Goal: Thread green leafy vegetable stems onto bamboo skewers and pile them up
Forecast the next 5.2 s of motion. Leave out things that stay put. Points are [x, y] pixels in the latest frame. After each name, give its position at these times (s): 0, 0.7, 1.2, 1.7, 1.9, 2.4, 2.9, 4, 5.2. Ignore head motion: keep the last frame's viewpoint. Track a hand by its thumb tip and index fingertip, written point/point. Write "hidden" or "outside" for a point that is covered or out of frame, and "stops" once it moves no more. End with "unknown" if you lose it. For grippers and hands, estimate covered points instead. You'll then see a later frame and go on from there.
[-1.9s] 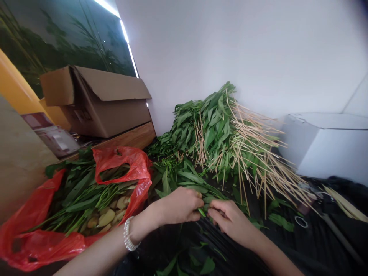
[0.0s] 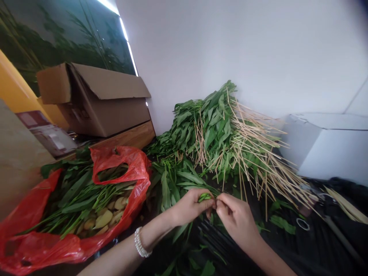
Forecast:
leafy water spinach stem: [206, 198] [160, 152] hidden hidden hidden hidden hidden hidden hidden
leafy water spinach stem: hidden hidden hidden [216, 200] [216, 200] [216, 200] [214, 191] [215, 175] [196, 184]
left hand: [219, 202]/[217, 209] [169, 154]/[159, 143] [173, 167]/[167, 157] [191, 163]/[192, 154] [191, 166]/[192, 159] [189, 165]/[192, 160] [186, 164]/[189, 158] [188, 166]/[189, 172] [147, 169]/[142, 160]
right hand: [218, 202]/[220, 214] [216, 198]/[216, 208] [208, 212]/[207, 218] [228, 189]/[227, 192] [226, 200]/[225, 201] [221, 200]/[222, 207] [226, 193]/[226, 195] [224, 186]/[223, 188] [222, 192]/[222, 190]

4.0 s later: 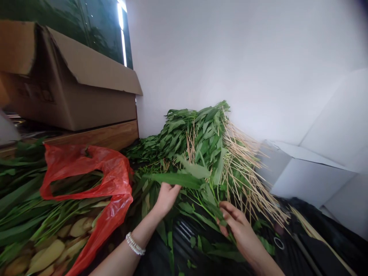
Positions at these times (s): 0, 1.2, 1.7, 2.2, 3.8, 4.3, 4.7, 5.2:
leafy water spinach stem: [207, 192] [189, 203] [202, 212] [200, 213] [195, 208] [203, 213] [197, 220] [198, 212]
left hand: [182, 181]/[181, 187] [139, 185]/[131, 172] [197, 210]/[201, 210] [196, 213]/[193, 218] [149, 197]/[149, 192] unknown
right hand: [220, 208]/[216, 208] [219, 214]/[217, 211] [216, 217]/[214, 217] [212, 221]/[212, 222] [223, 213]/[221, 212] [222, 216]/[221, 213] [214, 223]/[214, 218] [215, 225]/[207, 226]

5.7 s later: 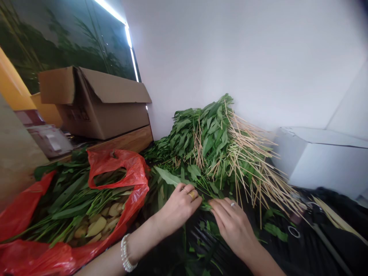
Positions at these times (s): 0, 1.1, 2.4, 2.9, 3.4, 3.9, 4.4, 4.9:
left hand: [200, 203]/[199, 203] [179, 166]/[182, 169] [193, 198]/[193, 202] [179, 165]/[181, 173] [201, 201]/[202, 197] [197, 204]/[195, 206] [174, 164]/[175, 173] [202, 200]/[204, 198]
right hand: [216, 209]/[207, 204] [222, 205]/[212, 199] [214, 207]/[211, 205] [218, 204]/[214, 203] [215, 206]/[212, 205] [214, 207]/[211, 207] [217, 205]/[218, 215] [214, 207]/[216, 216]

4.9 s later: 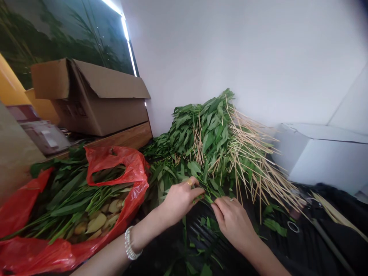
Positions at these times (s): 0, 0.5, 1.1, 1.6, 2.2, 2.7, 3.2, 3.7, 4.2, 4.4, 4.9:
leafy water spinach stem: [207, 199] [207, 203] [203, 198] [210, 204] [191, 180] [164, 148] hidden hidden hidden hidden hidden
leafy water spinach stem: [206, 180] [206, 180] [206, 180] [206, 180] [206, 180] [207, 185] [205, 182] [198, 180] stops
left hand: [202, 197]/[204, 194] [201, 205]/[199, 204] [180, 162]/[180, 168] [209, 206]/[209, 205] [201, 180]/[204, 185] [171, 144]/[173, 148] [173, 163]/[165, 153] [162, 160]/[164, 153] [170, 166]/[172, 165] [171, 165]/[172, 168] [184, 192]/[188, 188]
right hand: [214, 203]/[216, 212] [213, 206]/[214, 214] [217, 204]/[215, 210] [216, 206]/[217, 216] [224, 194]/[220, 204] [230, 204]/[222, 204] [225, 198]/[220, 196] [220, 197]/[215, 192] [222, 198]/[216, 191] stops

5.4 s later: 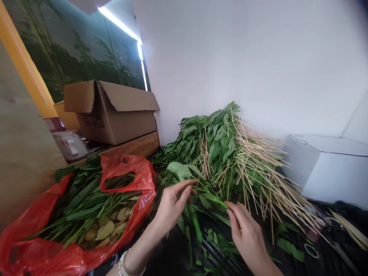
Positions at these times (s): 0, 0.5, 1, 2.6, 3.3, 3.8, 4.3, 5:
leafy water spinach stem: [207, 192] [207, 194] [204, 199] [203, 194] [207, 207] [204, 204] [207, 206] [208, 208]
left hand: [190, 188]/[197, 184] [195, 193]/[198, 191] [187, 190]/[188, 191] [216, 257]/[227, 255] [201, 206]/[199, 207] [179, 177]/[181, 183] [201, 203]/[202, 205] [197, 204]/[199, 209]
right hand: [230, 213]/[224, 205] [229, 216]/[221, 207] [228, 216]/[220, 209] [228, 214]/[222, 208] [223, 217]/[216, 209] [225, 216]/[221, 215] [225, 217]/[221, 213] [221, 218]/[217, 218]

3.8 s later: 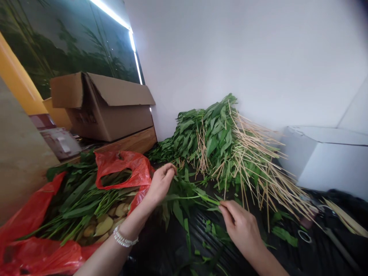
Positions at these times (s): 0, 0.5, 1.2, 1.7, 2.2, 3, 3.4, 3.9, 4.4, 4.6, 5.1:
leafy water spinach stem: [201, 197] [205, 199] [206, 200] [209, 200] [209, 204] [208, 202] [206, 201] [211, 206] [210, 206] [207, 204] [213, 211]
left hand: [176, 172]/[179, 178] [199, 196]/[200, 198] [195, 197]/[197, 202] [188, 175]/[188, 181] [205, 201]/[203, 204] [182, 178]/[184, 184] [190, 179]/[190, 184] [206, 206]/[206, 207] [198, 199]/[198, 204] [185, 176]/[187, 182] [214, 214]/[210, 215]
right hand: [222, 208]/[219, 207] [222, 209]/[218, 205] [219, 210]/[215, 210] [222, 206]/[223, 212] [221, 210]/[218, 212] [227, 207]/[221, 207] [222, 209]/[216, 205] [221, 210]/[215, 205] [220, 212]/[215, 210] [220, 210]/[217, 212] [219, 214]/[216, 219]

